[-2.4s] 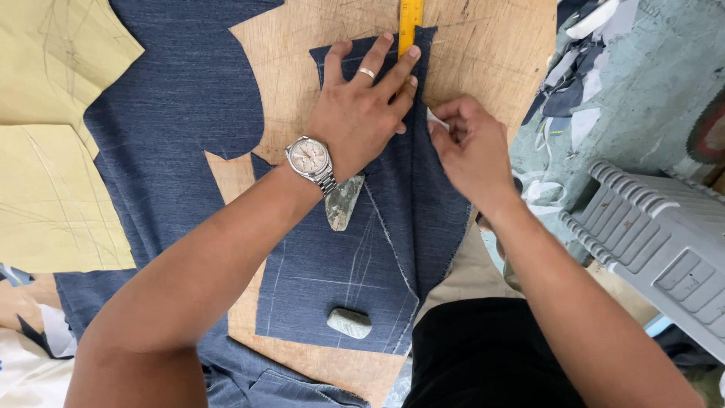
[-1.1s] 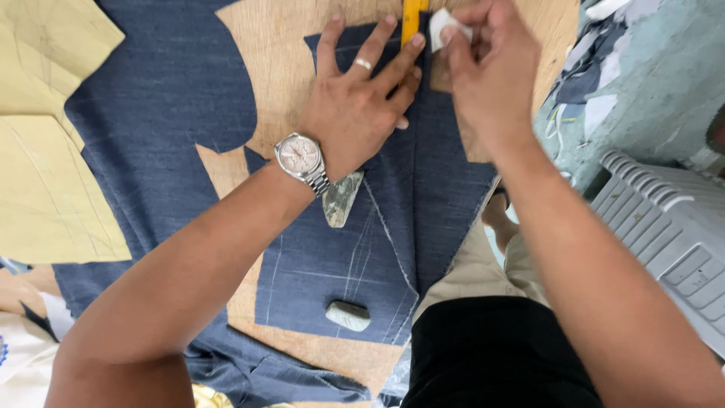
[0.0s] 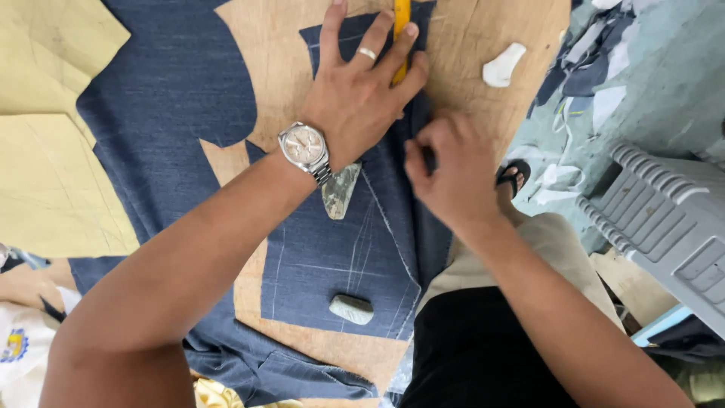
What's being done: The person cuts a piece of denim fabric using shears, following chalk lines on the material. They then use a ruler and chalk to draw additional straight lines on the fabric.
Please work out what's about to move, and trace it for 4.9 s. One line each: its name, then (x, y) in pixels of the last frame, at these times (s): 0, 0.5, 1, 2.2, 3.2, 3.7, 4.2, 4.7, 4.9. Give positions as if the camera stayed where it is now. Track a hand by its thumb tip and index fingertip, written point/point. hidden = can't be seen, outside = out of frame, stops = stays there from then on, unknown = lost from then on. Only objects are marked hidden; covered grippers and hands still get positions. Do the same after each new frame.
white tailor's chalk: (503, 65) (503, 65) (482, 81) (426, 93) (428, 87) (472, 57) outside (597, 18) (649, 33)
chalk-marked denim panel: (357, 204) (359, 203) (365, 204) (357, 202) (361, 218) (364, 236) (354, 251) (361, 241) (362, 242)
left hand: (397, 87)/(423, 56) (402, 79)/(411, 61) (408, 78)/(410, 64) (397, 79)/(410, 62) (398, 90)/(412, 59) (417, 76)/(418, 56) (474, 171)/(467, 189) (457, 167)/(453, 176) (451, 157)/(447, 168)
right hand: (412, 143)/(426, 145) (474, 98)/(481, 88) (466, 86)/(471, 80) (427, 92)/(435, 95) (431, 85)/(435, 83) (476, 48)/(480, 44) outside (528, 23)/(550, 17) (568, 45)/(597, 32)

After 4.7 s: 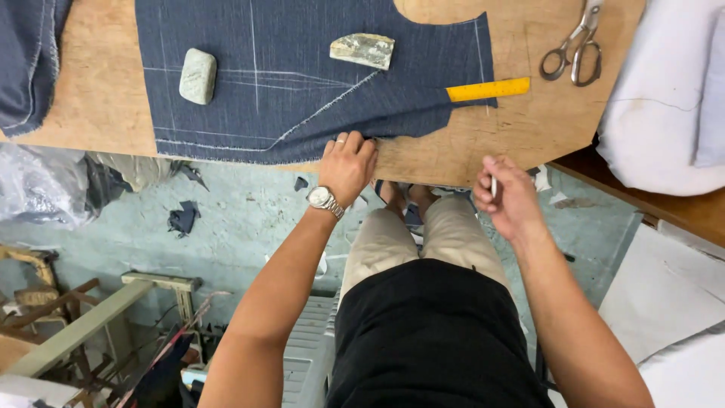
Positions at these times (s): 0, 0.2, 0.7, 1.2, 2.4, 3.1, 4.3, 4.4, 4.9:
white tailor's chalk: (494, 187) (488, 212) (543, 189) (580, 175) hidden hidden hidden hidden hidden
yellow ruler: (481, 91) (481, 91) (481, 91) (481, 91) (436, 100) (532, 84) (410, 100) (402, 100) (402, 105)
left hand: (377, 150)/(370, 148) (383, 143)/(376, 142) (382, 179)/(376, 178) (364, 102)/(361, 92) (389, 204)/(382, 189) (331, 165)/(306, 128) (329, 180)/(311, 140) (301, 170)/(277, 133) (248, 156)/(219, 132)
right hand: (488, 156)/(490, 167) (478, 181)/(484, 192) (523, 161)/(530, 171) (551, 150)/(558, 160) (507, 97)/(510, 76) (514, 177)/(533, 186) (395, 156)/(401, 153) (388, 158)/(394, 157) (389, 161)/(393, 157)

